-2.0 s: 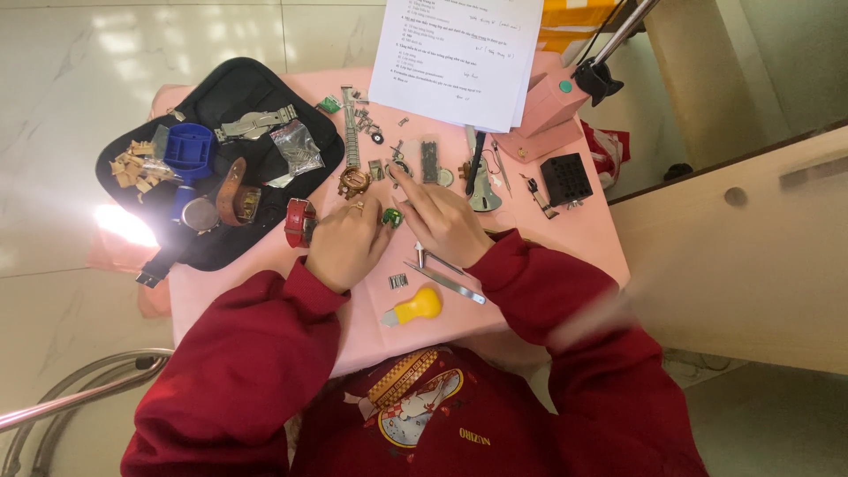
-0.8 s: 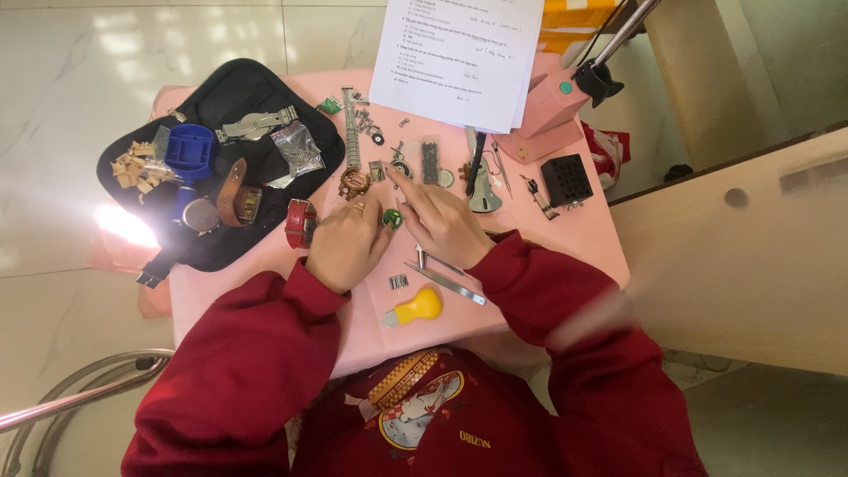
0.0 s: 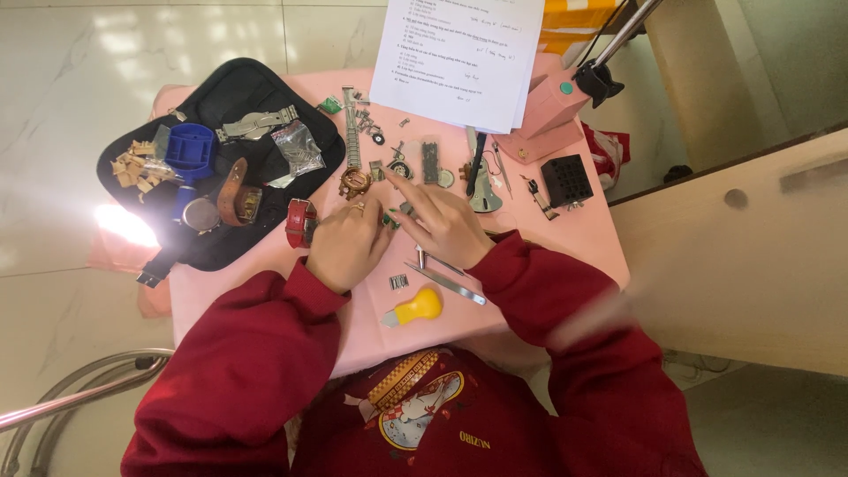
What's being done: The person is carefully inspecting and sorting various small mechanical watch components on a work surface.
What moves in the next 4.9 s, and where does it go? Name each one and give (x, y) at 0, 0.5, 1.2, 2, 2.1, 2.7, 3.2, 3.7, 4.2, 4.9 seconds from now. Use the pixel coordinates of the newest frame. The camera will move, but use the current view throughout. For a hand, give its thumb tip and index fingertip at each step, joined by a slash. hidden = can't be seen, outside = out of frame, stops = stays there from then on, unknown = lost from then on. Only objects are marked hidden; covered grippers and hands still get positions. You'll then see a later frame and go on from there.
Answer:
left hand: (389, 227)/(375, 218) (388, 227)/(374, 220) (388, 227)/(374, 220) (390, 228)/(375, 218) (389, 229)/(375, 219) (390, 227)/(375, 219) (388, 225)/(374, 220) (387, 226)/(374, 219) (382, 231)/(379, 209) (391, 246)/(396, 202)
right hand: (397, 208)/(386, 175) (402, 204)/(385, 177) (404, 204)/(385, 178) (399, 206)/(390, 180) (398, 206)/(390, 181) (407, 203)/(393, 183) (404, 205)/(395, 185) (406, 203)/(398, 186) (414, 198)/(404, 179) (414, 197)/(403, 178)

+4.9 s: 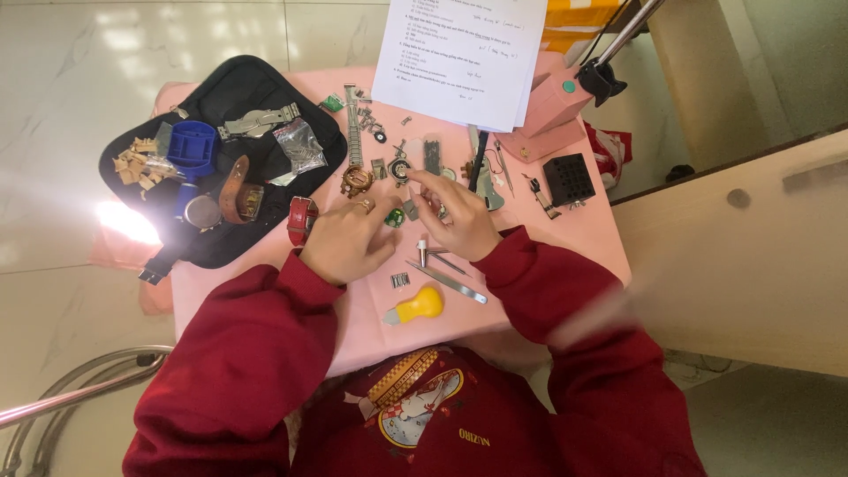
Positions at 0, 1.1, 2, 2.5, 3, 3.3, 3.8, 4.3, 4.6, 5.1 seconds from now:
left hand: (393, 244)/(397, 200) (396, 234)/(383, 207) (394, 222)/(378, 204) (394, 235)/(381, 209) stops
right hand: (416, 195)/(404, 176) (409, 200)/(402, 176) (409, 198)/(398, 183) (408, 202)/(393, 189) (404, 207)/(388, 193) (401, 208)/(392, 190) (396, 214)/(385, 200) (398, 211)/(387, 196) stops

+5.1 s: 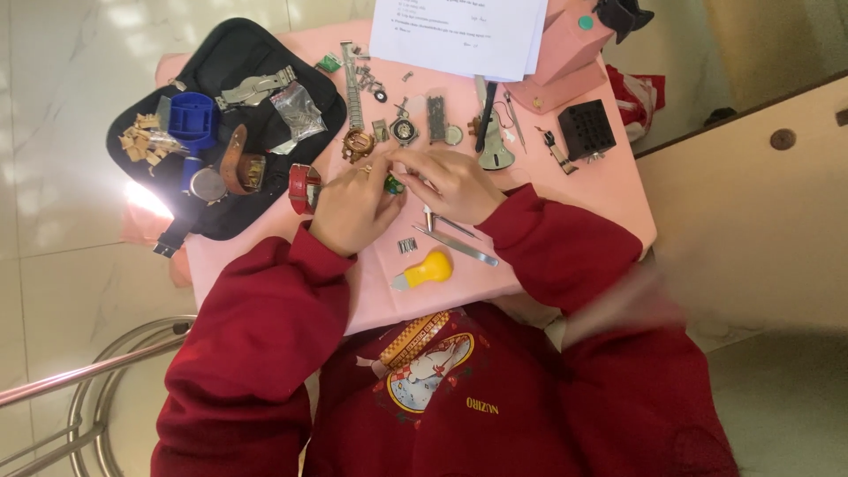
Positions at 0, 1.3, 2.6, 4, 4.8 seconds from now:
right hand: (403, 173)/(389, 152) (409, 170)/(394, 141) (404, 167)/(386, 143) (404, 163)/(380, 135) (399, 170)/(395, 151)

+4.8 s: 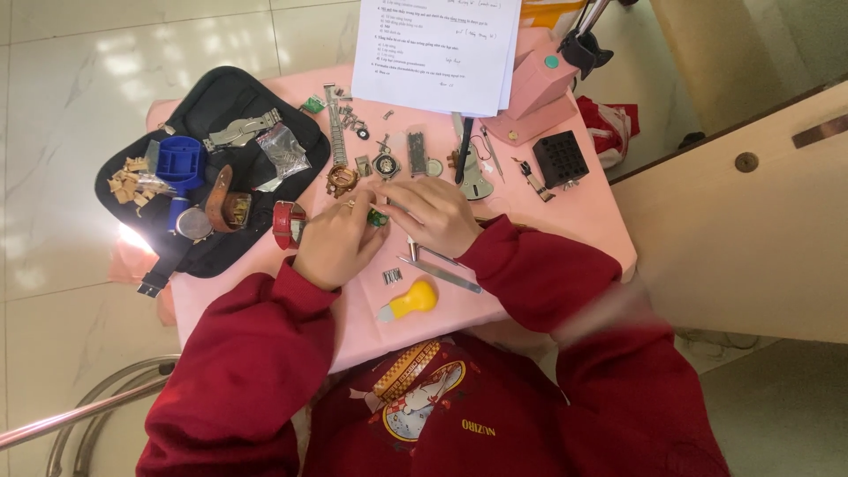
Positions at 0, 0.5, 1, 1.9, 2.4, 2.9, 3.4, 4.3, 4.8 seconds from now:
right hand: (378, 205)/(373, 187) (378, 206)/(371, 191) (381, 201)/(366, 189) (372, 201)/(362, 193) (375, 193)/(356, 181) (376, 195)/(363, 187) (381, 197)/(365, 191) (377, 197)/(355, 178) (379, 203)/(380, 196)

